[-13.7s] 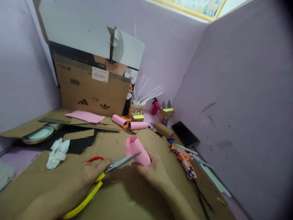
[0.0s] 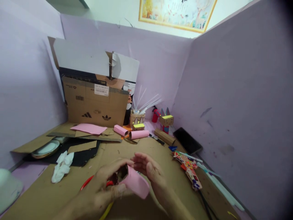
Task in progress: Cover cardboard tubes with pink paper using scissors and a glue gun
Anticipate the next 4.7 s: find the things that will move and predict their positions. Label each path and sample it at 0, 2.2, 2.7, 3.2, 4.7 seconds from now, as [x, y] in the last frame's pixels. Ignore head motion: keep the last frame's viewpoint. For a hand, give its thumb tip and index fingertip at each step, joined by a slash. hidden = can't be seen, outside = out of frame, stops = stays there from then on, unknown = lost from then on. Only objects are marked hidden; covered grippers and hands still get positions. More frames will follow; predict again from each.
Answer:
scissors with red and yellow handles: [109, 184] hidden hidden [116, 171] [116, 174]
cardboard tube covered in pink paper: [135, 182] [143, 161] [143, 167] [145, 163] [142, 168]
right hand: [143, 169]/[134, 159] [137, 168]/[139, 153] [134, 176]/[141, 161] [137, 168]/[138, 155] [134, 171]/[133, 162]

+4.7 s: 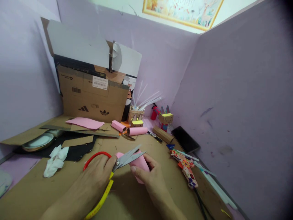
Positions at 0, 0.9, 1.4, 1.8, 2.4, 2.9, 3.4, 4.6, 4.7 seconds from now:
scissors with red and yellow handles: [112, 170] [111, 172] [89, 154] [86, 156] [80, 162] stops
cardboard tube covered in pink paper: [140, 166] [143, 160] [138, 162] [138, 163] [134, 170] [129, 177] [130, 181] [128, 176] [127, 173]
left hand: [101, 172]/[115, 160] [105, 176]/[116, 165] [88, 155]/[89, 153] [84, 159]/[86, 154] [126, 189]/[132, 168] [127, 184]/[133, 177] [129, 184]/[133, 180] [129, 181]/[129, 181] [128, 181]/[128, 178]
right hand: [131, 168]/[131, 159] [136, 164]/[136, 151] [136, 164]/[136, 151] [135, 171]/[137, 155] [121, 181]/[127, 164] [123, 185]/[121, 172] [141, 168]/[138, 158] [153, 154]/[156, 169] [140, 165]/[141, 154]

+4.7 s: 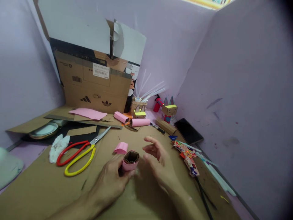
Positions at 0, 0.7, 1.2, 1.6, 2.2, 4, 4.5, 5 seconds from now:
cardboard tube covered in pink paper: [130, 161] [134, 167] [133, 171] [133, 171] hidden [142, 170] [141, 175] [143, 151]
left hand: [131, 168]/[131, 165] [126, 150]/[124, 147] [123, 146]/[125, 151] [135, 172]/[136, 163] unknown
right hand: [143, 154]/[144, 143] [133, 163]/[126, 159] [134, 162]/[124, 158] [135, 156]/[122, 151] [202, 164]/[199, 169] [156, 177]/[139, 151] [153, 181]/[141, 157] [145, 157]/[145, 144]

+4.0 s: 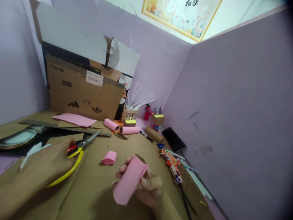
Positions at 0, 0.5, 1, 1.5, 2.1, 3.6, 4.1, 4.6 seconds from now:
scissors with red and yellow handles: hidden hidden hidden [109, 176] [108, 176] [108, 179] [102, 170] hidden
cardboard tube covered in pink paper: [130, 180] [129, 185] [132, 160] [130, 164] [129, 166] [129, 165] [126, 169] [130, 165]
right hand: [143, 186]/[128, 160] [140, 190]/[130, 166] [134, 166]/[135, 153] [130, 167]/[132, 155] [127, 168]/[131, 157] [128, 166]/[131, 157] [130, 172]/[130, 155] [135, 163]/[134, 150]

